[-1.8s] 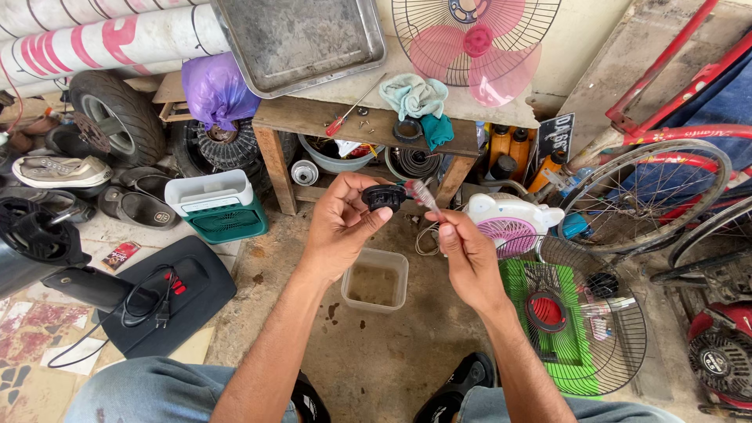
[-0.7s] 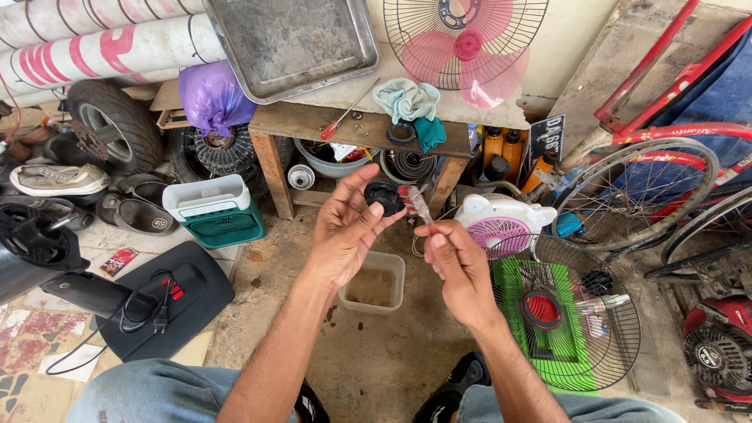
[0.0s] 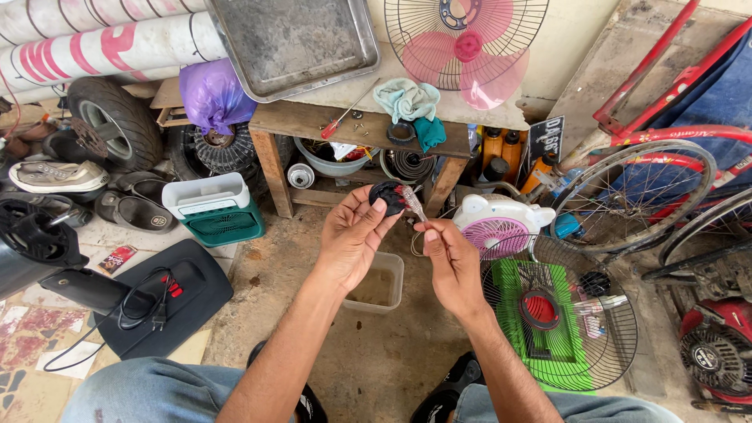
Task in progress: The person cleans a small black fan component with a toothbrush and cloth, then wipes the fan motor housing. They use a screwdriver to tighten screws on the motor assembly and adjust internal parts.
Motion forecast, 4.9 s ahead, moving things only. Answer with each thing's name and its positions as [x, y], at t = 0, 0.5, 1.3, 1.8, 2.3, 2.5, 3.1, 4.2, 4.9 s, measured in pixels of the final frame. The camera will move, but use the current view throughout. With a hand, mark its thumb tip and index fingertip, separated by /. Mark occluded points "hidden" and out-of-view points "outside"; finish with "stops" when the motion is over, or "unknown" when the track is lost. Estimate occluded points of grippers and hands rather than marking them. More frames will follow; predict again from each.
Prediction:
small round black fan cap: [388, 197] [393, 203] [391, 205] [407, 211] [419, 232] [413, 238] [387, 211] [393, 201] [393, 200]
red toothbrush: [424, 220] [415, 229] [415, 234] [441, 221] [448, 231] [434, 236] [440, 232] [459, 227] [455, 213]
left hand: [381, 201]/[383, 191] [374, 197]/[379, 200] [372, 198]/[378, 204] [388, 204]/[397, 213] [403, 249]/[410, 218] [413, 256]/[417, 223] [392, 225]/[390, 200] [385, 210]/[380, 188] [381, 209]/[382, 185]
right hand: [430, 233]/[418, 228] [421, 239]/[414, 237] [418, 240]/[411, 239] [424, 236]/[418, 221] [437, 241]/[437, 234] [431, 247]/[431, 235] [446, 234]/[438, 245] [469, 217]/[436, 236] [458, 217]/[436, 228]

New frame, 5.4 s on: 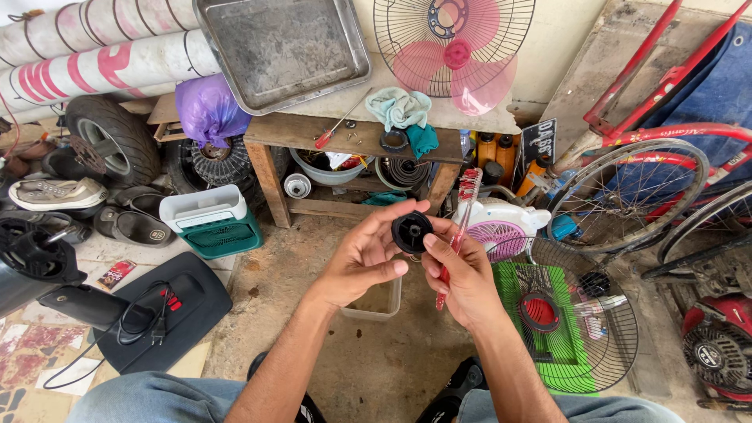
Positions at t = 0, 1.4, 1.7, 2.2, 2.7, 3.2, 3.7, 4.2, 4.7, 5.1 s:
small round black fan cap: [411, 231] [378, 207] [394, 220] [396, 226] [376, 210] [384, 204] [376, 196] [365, 190] [356, 199] [370, 211]
red toothbrush: [457, 239] [418, 243] [434, 224] [438, 225] [432, 228] [447, 145] [439, 127] [443, 145] stops
pale blue cloth: [398, 107] [398, 107] [398, 107] [398, 107] [398, 107] [398, 107] [398, 107] [403, 99] [428, 86] [435, 196]
left hand: [405, 270]/[410, 210] [376, 231]/[373, 182] [388, 236]/[394, 197] [379, 235]/[398, 204] [367, 215]/[374, 189] [382, 206]/[385, 190] [375, 197]/[376, 188] [371, 192]/[369, 185] [372, 204]/[362, 183] [389, 225]/[379, 190]
right hand: [432, 237]/[420, 221] [427, 251]/[421, 250] [441, 233]/[439, 226] [446, 233]/[449, 234] [446, 243]/[436, 240] [449, 162]/[458, 148] [438, 129]/[448, 122] [402, 109]/[418, 108] [451, 80]/[435, 74] [445, 184]/[450, 167]

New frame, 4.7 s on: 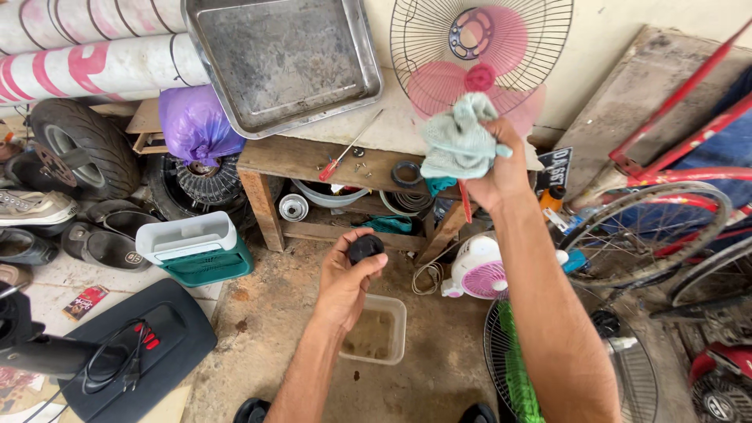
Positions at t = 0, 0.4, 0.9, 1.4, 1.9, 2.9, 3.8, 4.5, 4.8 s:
small round black fan cap: [365, 249] [383, 269] [403, 295] [398, 285] [402, 316] [398, 288] [412, 295] [410, 292] [418, 304]
pale blue cloth: [461, 139] [465, 270] [432, 323] [428, 346] [431, 353] [456, 342] [473, 349] [462, 354] [453, 346]
left hand: [385, 257]/[372, 229] [405, 287]/[394, 245] [404, 312]/[402, 278] [404, 317]/[406, 276] [391, 290]/[391, 300] [374, 277]/[396, 278] [404, 286]/[407, 288] [402, 286]/[410, 279] [414, 305]/[413, 295]
right hand: [480, 124]/[462, 115] [469, 240]/[474, 221] [415, 298]/[416, 283] [411, 319]/[411, 303] [420, 305]/[422, 295] [462, 308]/[456, 289] [461, 295]/[460, 281] [459, 296]/[461, 289] [444, 293]/[450, 295]

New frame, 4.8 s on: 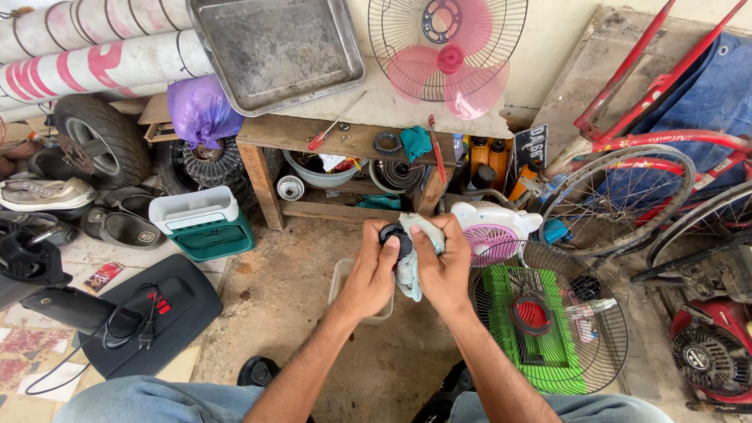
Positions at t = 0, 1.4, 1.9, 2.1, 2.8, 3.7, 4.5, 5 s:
small round black fan cap: [396, 241] [395, 230] [388, 226] [394, 240] [390, 230] [389, 230] [404, 248] [401, 234]
pale blue cloth: [416, 251] [415, 251] [441, 244] [410, 243] [406, 260] [440, 253] [423, 241] [413, 268]
left hand: [391, 240]/[392, 234] [401, 241]/[393, 223] [395, 239]/[389, 216] [387, 253]/[399, 226] [395, 240]/[388, 226] [392, 251]/[370, 212] [392, 236]/[410, 252] [399, 245]/[399, 218]
right hand: [417, 229]/[422, 231] [415, 241]/[419, 249] [435, 233]/[433, 220] [409, 252]/[397, 236] [410, 245]/[412, 246] [435, 233]/[434, 224] [420, 242]/[415, 227] [411, 245]/[414, 247]

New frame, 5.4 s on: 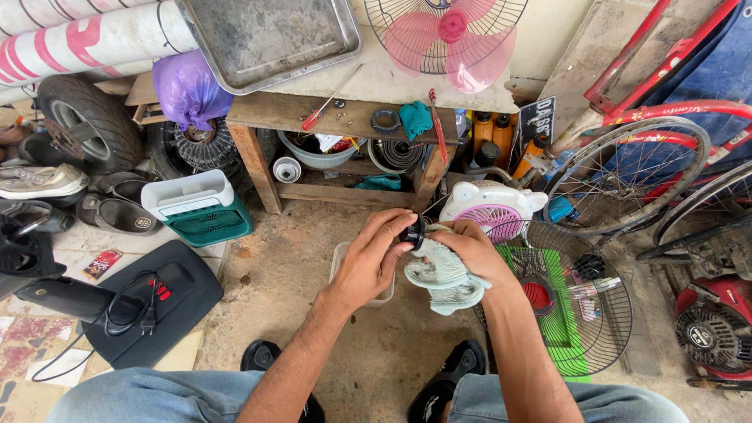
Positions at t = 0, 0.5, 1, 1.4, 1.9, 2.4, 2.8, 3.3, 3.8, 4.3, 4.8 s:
small round black fan cap: [414, 231] [383, 206] [354, 187] [322, 173] [278, 118] [268, 108] stops
pale blue cloth: [444, 276] [440, 206] [425, 60] [398, 78] [409, 83] stops
left hand: [410, 246]/[413, 215] [383, 219]/[381, 190] [358, 197]/[352, 171] [326, 179]/[306, 161] [285, 122]/[257, 90] [281, 117]/[254, 90] [300, 105]/[294, 105] [337, 149]/[311, 158] [233, 196]/[211, 197] [285, 221]/[270, 227] [347, 284]/[329, 274]
right hand: [434, 233]/[423, 238] [466, 179]/[449, 175] [419, 70]/[436, 52] [392, 99]/[399, 85] [293, 112]/[289, 106] [296, 107]/[295, 100] [331, 122]/[335, 115] [348, 178]/[349, 170] [243, 215]/[245, 195] [323, 233]/[331, 220] [389, 276]/[400, 269]

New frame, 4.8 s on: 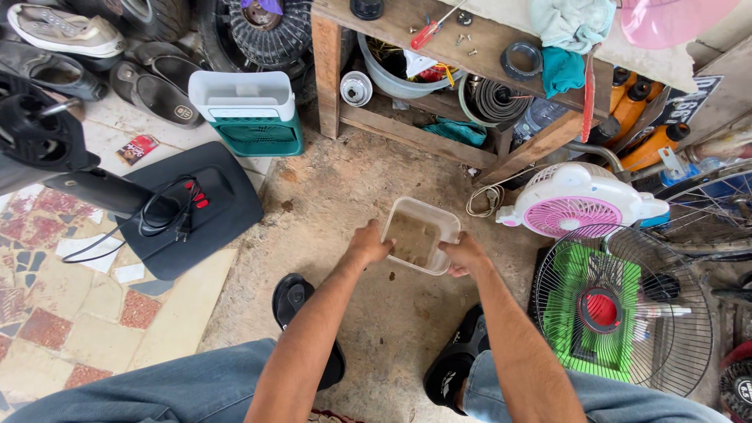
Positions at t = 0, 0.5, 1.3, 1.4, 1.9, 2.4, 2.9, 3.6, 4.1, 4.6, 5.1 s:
clear square plastic container: [419, 236] [402, 193] [368, 150] [367, 149] [365, 163] stops
black fan body with motor and base: [103, 190] [103, 190] [103, 190] [103, 190] [103, 190] [96, 207] [87, 213] [256, 210] [429, 220] [486, 251] [478, 246]
left hand: [394, 242]/[374, 225] [364, 202]/[363, 199] [333, 163]/[325, 148] [331, 160]/[322, 143] [220, 188]/[208, 187] [117, 195]/[45, 202] [121, 193]/[65, 192] [278, 184]/[225, 176] [445, 211]/[413, 186] [490, 242]/[498, 212] [472, 239]/[485, 218]
right hand: [441, 245]/[452, 239] [432, 203]/[431, 191] [399, 153]/[408, 139] [397, 149]/[406, 134] [263, 152]/[265, 124] [66, 153]/[80, 111] [103, 130]/[96, 126] [351, 71]/[334, 67] [606, 188]/[586, 182] [646, 233]/[607, 218] [573, 216]/[566, 230]

